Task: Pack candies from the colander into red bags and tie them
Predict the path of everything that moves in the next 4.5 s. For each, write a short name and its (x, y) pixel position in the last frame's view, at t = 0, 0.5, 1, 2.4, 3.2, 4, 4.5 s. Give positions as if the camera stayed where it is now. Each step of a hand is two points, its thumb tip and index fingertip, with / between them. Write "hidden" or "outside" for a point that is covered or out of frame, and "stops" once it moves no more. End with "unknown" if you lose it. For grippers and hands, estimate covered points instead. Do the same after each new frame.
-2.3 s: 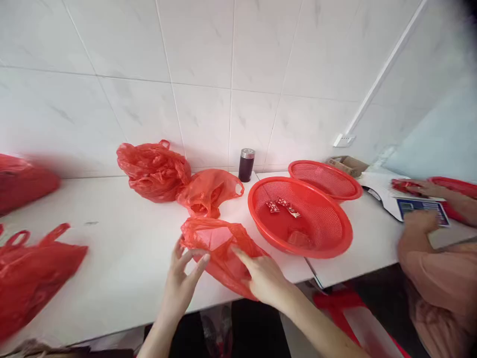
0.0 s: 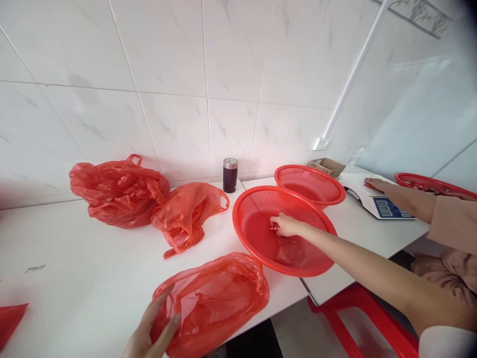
red plastic bag: (212, 300) (210, 304) (211, 295) (197, 303) (171, 322) (182, 347) (187, 321)
red and white dotted candies: (276, 227) (198, 292) (189, 313) (189, 313) (189, 313) (189, 313) (181, 318)
left hand: (176, 309)/(170, 287) (182, 307)/(174, 277) (171, 317)/(175, 284) (155, 328)/(144, 292) (56, 310)/(37, 300) (126, 336)/(137, 307) (143, 346)/(148, 287)
right hand: (278, 236)/(274, 229) (203, 303)/(200, 289) (252, 244)/(243, 235) (244, 290)/(233, 267) (264, 230)/(237, 241) (240, 322)/(210, 357) (187, 338)/(176, 299)

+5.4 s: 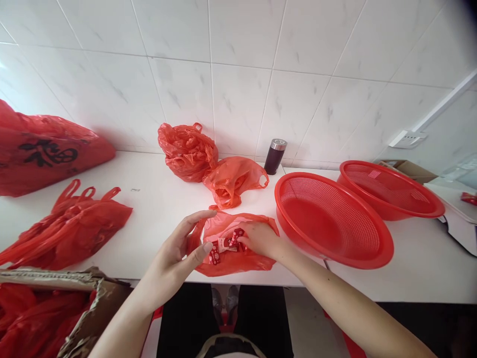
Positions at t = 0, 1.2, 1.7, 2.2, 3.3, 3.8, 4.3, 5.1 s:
red plastic bag: (233, 245) (232, 246) (236, 246) (238, 252) (224, 230) (223, 239) (229, 230) (231, 239)
red and white dotted candies: (226, 245) (222, 248) (226, 256) (226, 256) hidden hidden hidden hidden
left hand: (212, 243)/(213, 213) (210, 237)/(212, 212) (207, 234)/(208, 216) (209, 239)/(207, 231) (252, 198)/(256, 182) (237, 182)/(237, 197) (235, 208)/(236, 212) (208, 218)/(215, 217)
right hand: (243, 236)/(241, 234) (243, 244)/(234, 230) (249, 241)/(251, 234) (258, 252)/(257, 244) (223, 164)/(217, 164) (241, 190)/(238, 181) (242, 197)/(233, 188) (247, 198)/(248, 207)

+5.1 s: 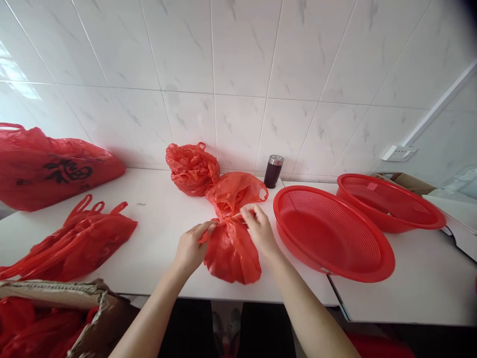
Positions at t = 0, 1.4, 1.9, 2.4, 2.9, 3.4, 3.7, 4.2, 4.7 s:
red plastic bag: (232, 251) (227, 237) (227, 238) (230, 238) (231, 244) (233, 246) (227, 239) (218, 236) (221, 253)
left hand: (210, 230)/(217, 229) (213, 222)/(215, 225) (213, 223)/(214, 227) (206, 223)/(209, 230) (224, 233)/(224, 227) (223, 236)/(223, 232) (209, 214)/(209, 225) (178, 216)/(179, 227) (218, 233)/(221, 230)
right hand: (246, 210)/(247, 219) (247, 220)/(247, 222) (247, 220)/(249, 223) (260, 214)/(262, 220) (235, 229)/(243, 221) (238, 227)/(245, 224) (249, 205)/(251, 206) (252, 205)/(252, 207) (247, 202)/(247, 201)

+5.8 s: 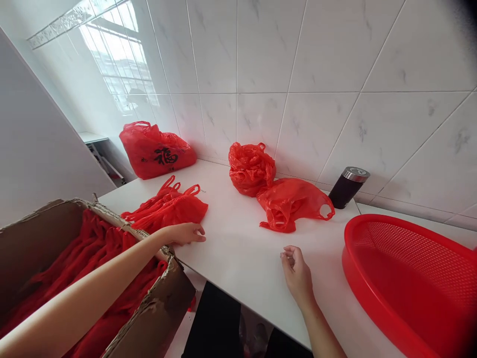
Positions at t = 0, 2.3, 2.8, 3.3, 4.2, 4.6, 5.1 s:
red plastic bag: hidden hidden hidden hidden (319, 289) (314, 295) (308, 303)
small bundle of red plastic bags: (292, 202) (292, 202) (300, 200) (292, 222) (289, 199) (295, 202) (289, 203)

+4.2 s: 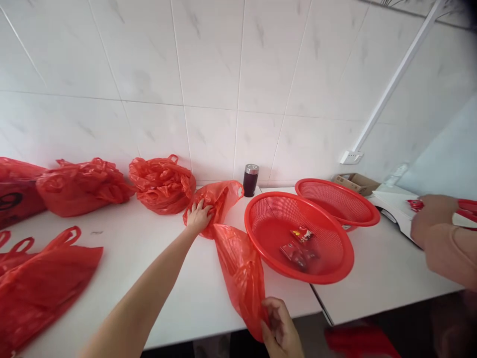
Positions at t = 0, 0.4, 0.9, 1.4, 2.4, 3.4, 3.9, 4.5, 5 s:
red plastic bag: (242, 273) (241, 281) (240, 291) (238, 301) (223, 308) (213, 287) (200, 296) (209, 299) (227, 290)
dark red wrapped candies: (297, 256) (297, 256) (297, 256) (297, 256) (297, 256) (297, 256) (297, 256) (291, 253) (277, 237)
left hand: (213, 213)/(212, 207) (207, 226)/(205, 216) (195, 293)/(200, 282) (195, 280)/(196, 280) (153, 289)/(166, 273) (173, 295)/(194, 258) (151, 283)/(159, 256) (171, 278)/(172, 250) (192, 275)/(189, 247)

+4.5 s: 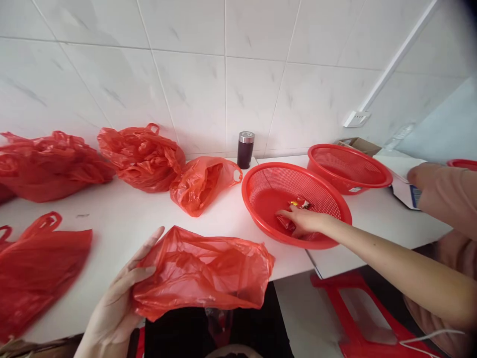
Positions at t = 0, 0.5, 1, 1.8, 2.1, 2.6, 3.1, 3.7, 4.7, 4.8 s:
red plastic bag: (205, 273) (223, 263) (218, 259) (215, 259) (217, 260) (207, 256) (211, 264) (171, 284) (181, 272) (179, 273)
dark red wrapped candies: (286, 222) (274, 209) (232, 242) (232, 242) (232, 242) (232, 242) (232, 242) hidden hidden hidden
red and yellow wrapped candies: (300, 204) (300, 204) (300, 204) (298, 220) (296, 206) (207, 265) (203, 266) hidden hidden hidden
left hand: (159, 262)/(160, 231) (184, 255)/(179, 226) (193, 257)/(194, 231) (180, 251)/(178, 235) (168, 262)/(169, 245) (169, 264)/(172, 264) (164, 286)/(170, 271) (87, 242)/(66, 276) (187, 204)/(199, 223) (180, 201)/(192, 220)
right hand: (296, 234)/(279, 215) (268, 209)/(260, 192) (240, 226)/(227, 218) (303, 235)/(293, 214) (296, 219)/(289, 205) (221, 259)/(193, 253) (273, 246)/(273, 250) (259, 201)/(253, 199) (157, 209)/(152, 186) (178, 214)/(176, 198)

